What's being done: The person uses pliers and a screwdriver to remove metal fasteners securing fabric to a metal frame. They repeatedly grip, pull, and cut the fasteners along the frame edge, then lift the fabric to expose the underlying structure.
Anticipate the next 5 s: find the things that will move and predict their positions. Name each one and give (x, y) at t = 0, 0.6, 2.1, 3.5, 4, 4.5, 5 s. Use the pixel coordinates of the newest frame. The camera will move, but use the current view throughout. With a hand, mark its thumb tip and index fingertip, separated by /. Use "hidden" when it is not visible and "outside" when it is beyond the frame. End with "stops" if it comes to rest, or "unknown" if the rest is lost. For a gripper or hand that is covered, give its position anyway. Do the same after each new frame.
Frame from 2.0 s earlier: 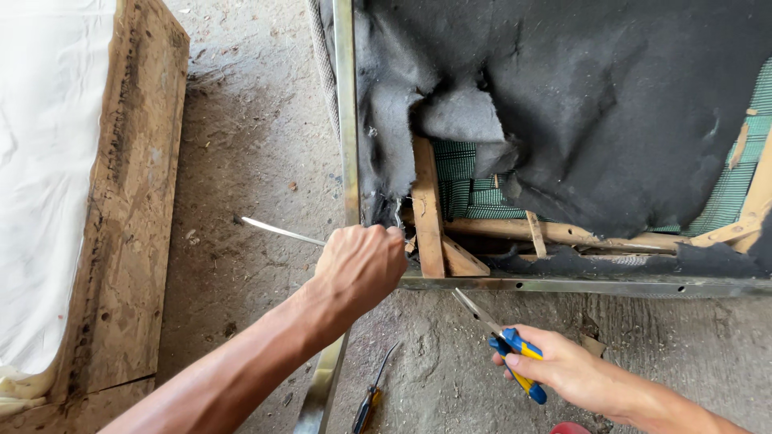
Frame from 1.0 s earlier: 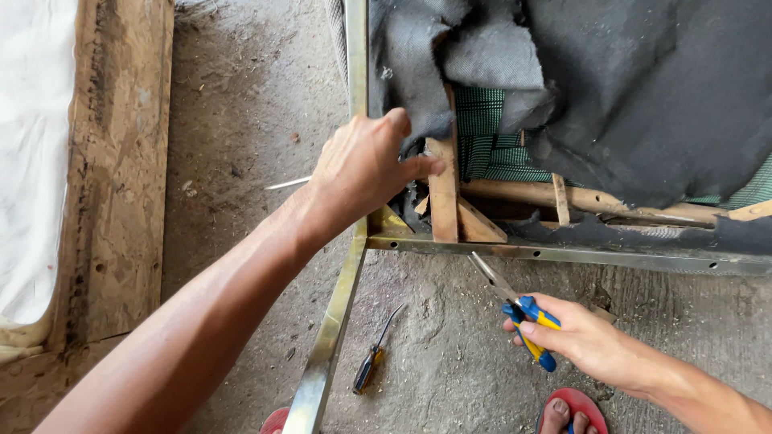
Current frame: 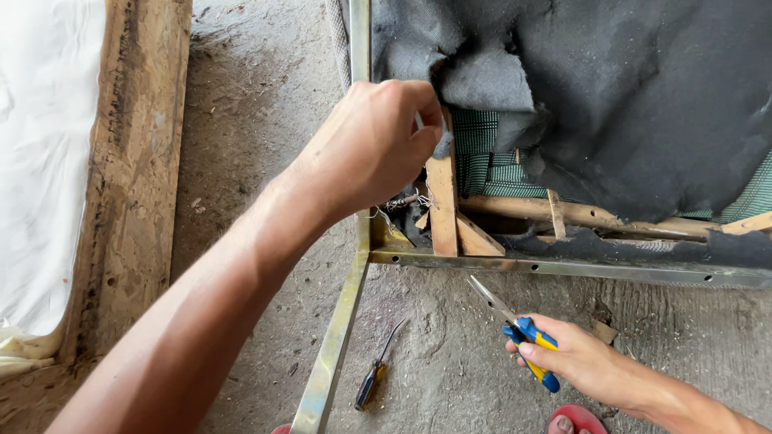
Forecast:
blue and yellow long-nose pliers: (521, 332) (432, 257) (538, 243) hidden hidden (450, 198) (486, 302)
twisted white wire: (408, 200) (402, 205) (463, 170) outside outside hidden hidden
left hand: (416, 137)/(421, 137) (367, 133)/(358, 107) (426, 231)/(402, 200) outside outside outside (337, 413)/(339, 399)
right hand: (515, 349)/(510, 349) (428, 261)/(428, 275) (546, 289)/(520, 224) unknown

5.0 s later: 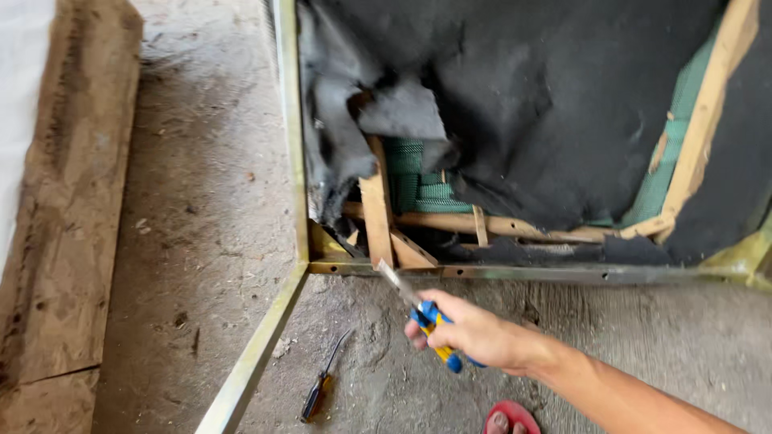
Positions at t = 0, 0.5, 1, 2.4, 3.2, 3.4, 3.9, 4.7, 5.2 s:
blue and yellow long-nose pliers: (426, 316) (424, 350) (430, 349) stops
metal-framed sofa seat with black fabric: (531, 121) (531, 121) (531, 121) (510, 27) (507, 38) (500, 71) (520, 107) (512, 132) (503, 158)
left hand: (286, 431)/(288, 416) (309, 430)/(313, 410) (180, 304)/(179, 275) (337, 132)/(329, 126) (330, 142)/(323, 155) (325, 136)/(325, 153) (321, 139)/(316, 161) (314, 138)/(307, 158) (300, 141)/(295, 157)
right hand: (432, 342)/(410, 309) (433, 371)/(421, 338) (395, 179)/(400, 147) (382, 211)/(408, 130) (370, 201)/(397, 132) (368, 201)/(395, 139) (367, 191)/(392, 140) (759, 281)/(758, 288) (513, 397)/(530, 397)

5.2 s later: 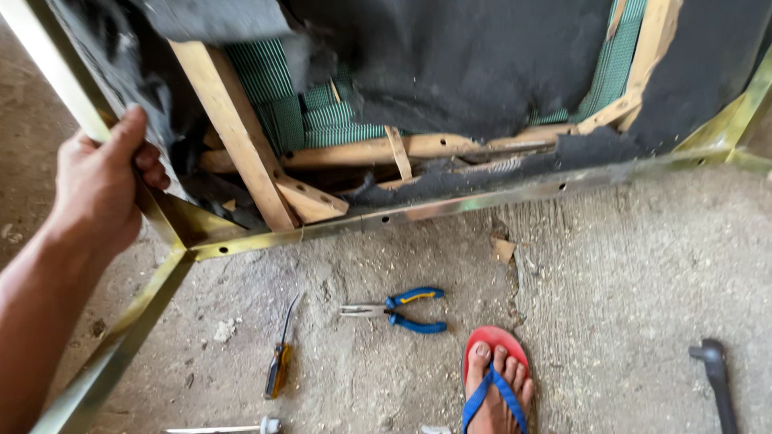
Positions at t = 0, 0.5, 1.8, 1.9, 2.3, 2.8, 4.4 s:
metal-framed sofa seat with black fabric: (416, 78) (396, 133) (368, 220) (368, 221) (376, 221) (348, 211) (397, 140)
right hand: (495, 348)/(516, 343) (551, 236)/(563, 203) (462, 262)/(470, 221) (464, 272)/(471, 233) (475, 238)/(477, 218) (457, 179)/(460, 180) (207, 89)/(155, 38)

